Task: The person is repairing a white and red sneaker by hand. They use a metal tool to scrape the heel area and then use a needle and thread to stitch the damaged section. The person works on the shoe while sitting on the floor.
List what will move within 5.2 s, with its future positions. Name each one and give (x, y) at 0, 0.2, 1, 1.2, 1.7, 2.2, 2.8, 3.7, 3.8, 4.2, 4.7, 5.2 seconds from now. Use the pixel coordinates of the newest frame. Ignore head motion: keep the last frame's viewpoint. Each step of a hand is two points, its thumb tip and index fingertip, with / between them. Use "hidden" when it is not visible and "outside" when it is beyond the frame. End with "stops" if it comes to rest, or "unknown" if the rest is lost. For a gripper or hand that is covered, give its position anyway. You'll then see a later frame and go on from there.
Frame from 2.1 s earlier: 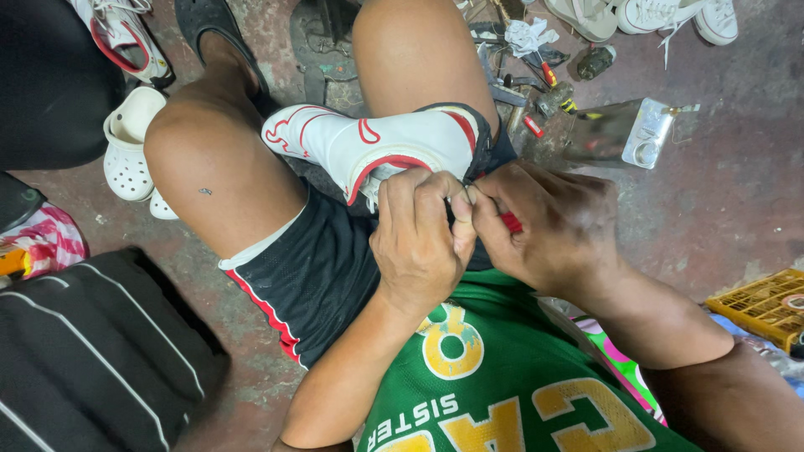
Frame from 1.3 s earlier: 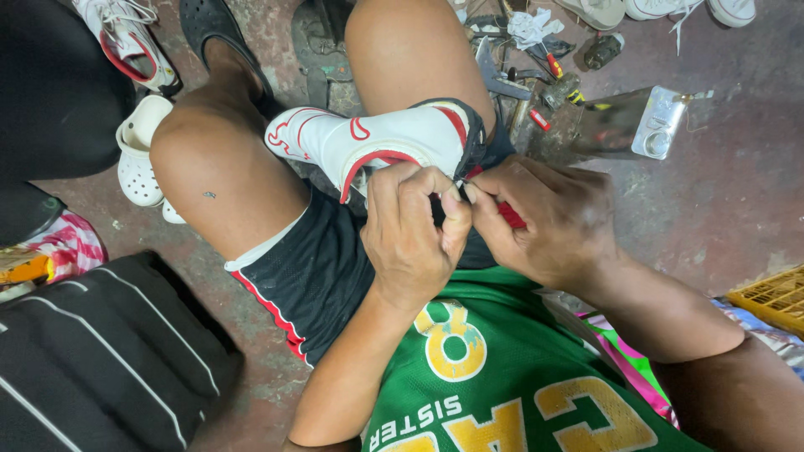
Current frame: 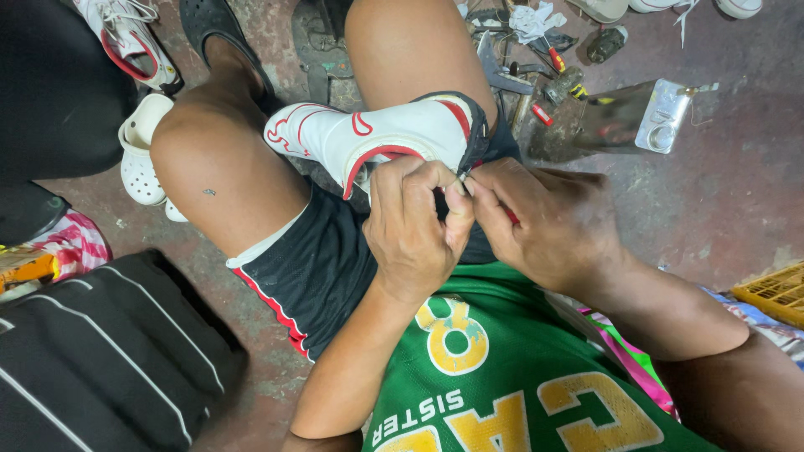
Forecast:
white and red sneaker: (377, 141) (378, 139) (384, 139) (384, 137) (377, 128) (359, 140) (352, 144) (362, 107) (364, 127) (370, 151) (290, 166) (284, 175)
small razor blade: (464, 180) (463, 179) (470, 178) (482, 166) (456, 142) (468, 135) (436, 158) (450, 122) (446, 139) (465, 120) (445, 167) (417, 158)
left hand: (457, 176)/(443, 171) (459, 176)/(442, 174) (462, 179)/(446, 173) (454, 190)/(439, 181) (399, 183)/(370, 158) (359, 201)/(338, 148) (343, 193)/(339, 148) (394, 194)/(360, 174) (381, 186)/(361, 189) (403, 182)/(409, 152) (389, 175)/(375, 154) (384, 175)/(370, 159)
right hand: (478, 188)/(486, 186) (478, 191)/(486, 187) (483, 188)/(494, 184) (494, 176)/(504, 171) (473, 142)/(471, 143) (471, 138)/(467, 141) (436, 164)/(439, 161) (457, 126)/(449, 124) (450, 133)/(446, 125) (466, 126)/(465, 114) (452, 172)/(455, 169) (420, 152)/(437, 161)

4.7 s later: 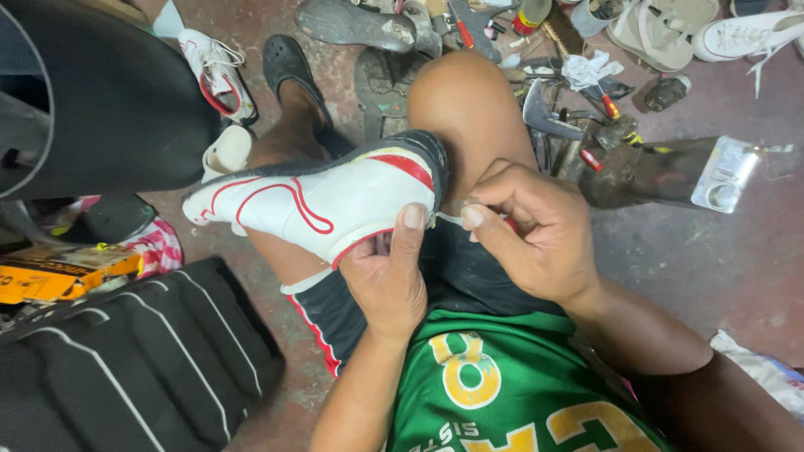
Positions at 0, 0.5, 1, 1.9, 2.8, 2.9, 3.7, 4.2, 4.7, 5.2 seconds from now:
small razor blade: (465, 210) (438, 201) (433, 198) (432, 192) (435, 189) (434, 189) (435, 185) (435, 188) (434, 181) (434, 188)
right hand: (471, 214)/(474, 212) (442, 196)/(457, 205) (435, 198)/(447, 209) (433, 189)/(448, 197) (435, 184)/(451, 193) (434, 183)/(450, 193) (435, 184)/(451, 191) (434, 189)/(449, 195) (433, 182)/(447, 190) (434, 189)/(449, 195)

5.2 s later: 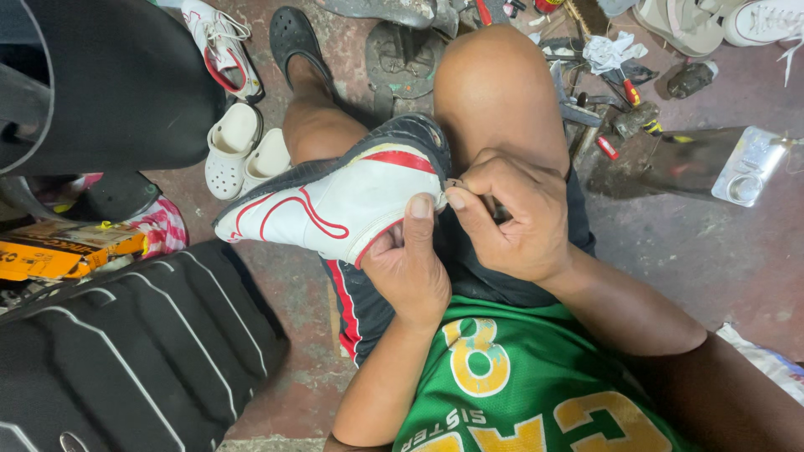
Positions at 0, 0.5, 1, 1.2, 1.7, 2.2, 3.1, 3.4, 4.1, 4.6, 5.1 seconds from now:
white and red sneaker: (342, 195) (345, 194) (343, 190) (341, 189) (341, 188) (341, 197) (338, 199) (337, 197) (324, 210) (317, 179) (289, 103)
small razor blade: (452, 186) (454, 182) (452, 187) (450, 186) (449, 188) (450, 195) (445, 196) (441, 201) (492, 181) (543, 158) (600, 123)
left hand: (420, 202)/(415, 185) (424, 203)/(419, 186) (418, 198)/(415, 184) (417, 198)/(411, 183) (413, 199)/(408, 183) (414, 207)/(411, 191) (412, 207)/(407, 191) (408, 208)/(403, 191) (383, 242)/(362, 211) (347, 233)/(327, 209) (327, 140)/(307, 118)
right hand: (452, 186)/(468, 193) (454, 179)/(470, 188) (453, 187)/(466, 194) (451, 188)/(464, 195) (451, 187)/(464, 194) (450, 194)/(466, 201) (447, 199)/(463, 204) (444, 204)/(460, 209) (494, 181)/(501, 196) (551, 155)/(550, 175) (604, 129)/(601, 130)

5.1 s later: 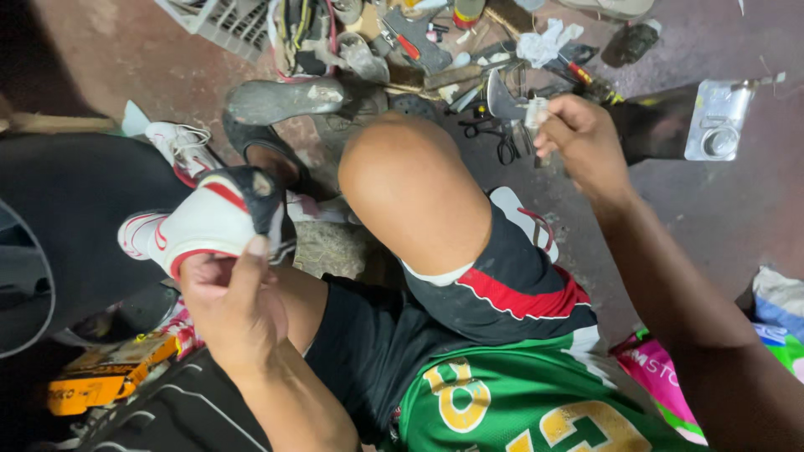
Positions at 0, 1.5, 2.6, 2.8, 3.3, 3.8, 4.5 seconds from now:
white and red sneaker: (211, 223) (253, 159) (275, 161) (272, 168) (271, 194) (282, 216) (286, 209)
long metal cobbler's knife: (507, 103) (507, 103) (512, 100) (509, 103) (518, 89) (494, 150) (414, 355)
left hand: (257, 241)/(234, 227) (276, 212)/(242, 179) (333, 215)/(269, 167) (330, 218)/(268, 168) (325, 247)/(259, 192) (344, 275)/(270, 220) (361, 270)/(299, 248)

